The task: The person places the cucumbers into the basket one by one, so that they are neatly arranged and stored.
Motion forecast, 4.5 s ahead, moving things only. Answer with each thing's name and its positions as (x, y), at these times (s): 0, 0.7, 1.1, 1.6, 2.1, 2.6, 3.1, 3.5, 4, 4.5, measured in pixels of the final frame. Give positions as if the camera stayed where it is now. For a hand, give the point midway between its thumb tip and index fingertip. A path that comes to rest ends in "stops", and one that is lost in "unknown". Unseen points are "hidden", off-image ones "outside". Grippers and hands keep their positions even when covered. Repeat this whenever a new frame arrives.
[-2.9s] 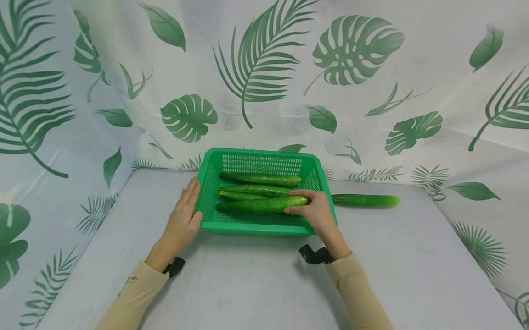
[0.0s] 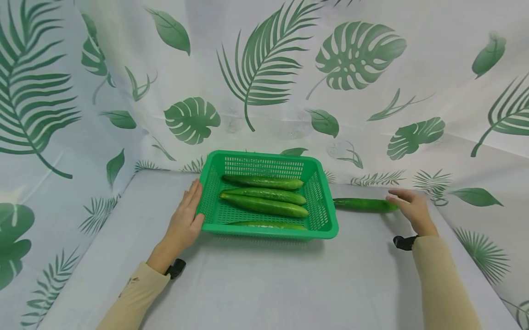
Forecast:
long green cucumber: (364, 205) (367, 209) (370, 209) (378, 196) (385, 169) (347, 151) (281, 171) (265, 197) (266, 209) (266, 212)
right hand: (396, 194) (394, 217) (398, 216) (411, 203) (423, 178) (390, 162) (327, 176) (304, 197) (299, 206) (300, 209)

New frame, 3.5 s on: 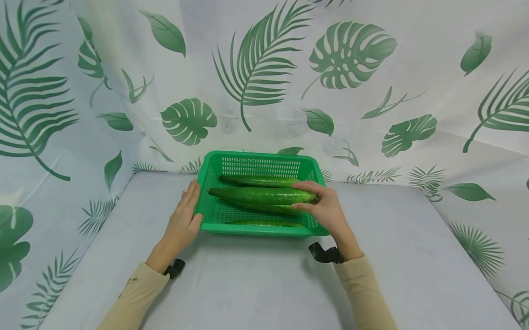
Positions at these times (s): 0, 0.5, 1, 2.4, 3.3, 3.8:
long green cucumber: (262, 195) (264, 208) (263, 211) (258, 212) (254, 212) (253, 213)
right hand: (301, 195) (296, 205) (297, 207) (296, 210) (267, 209) (267, 211)

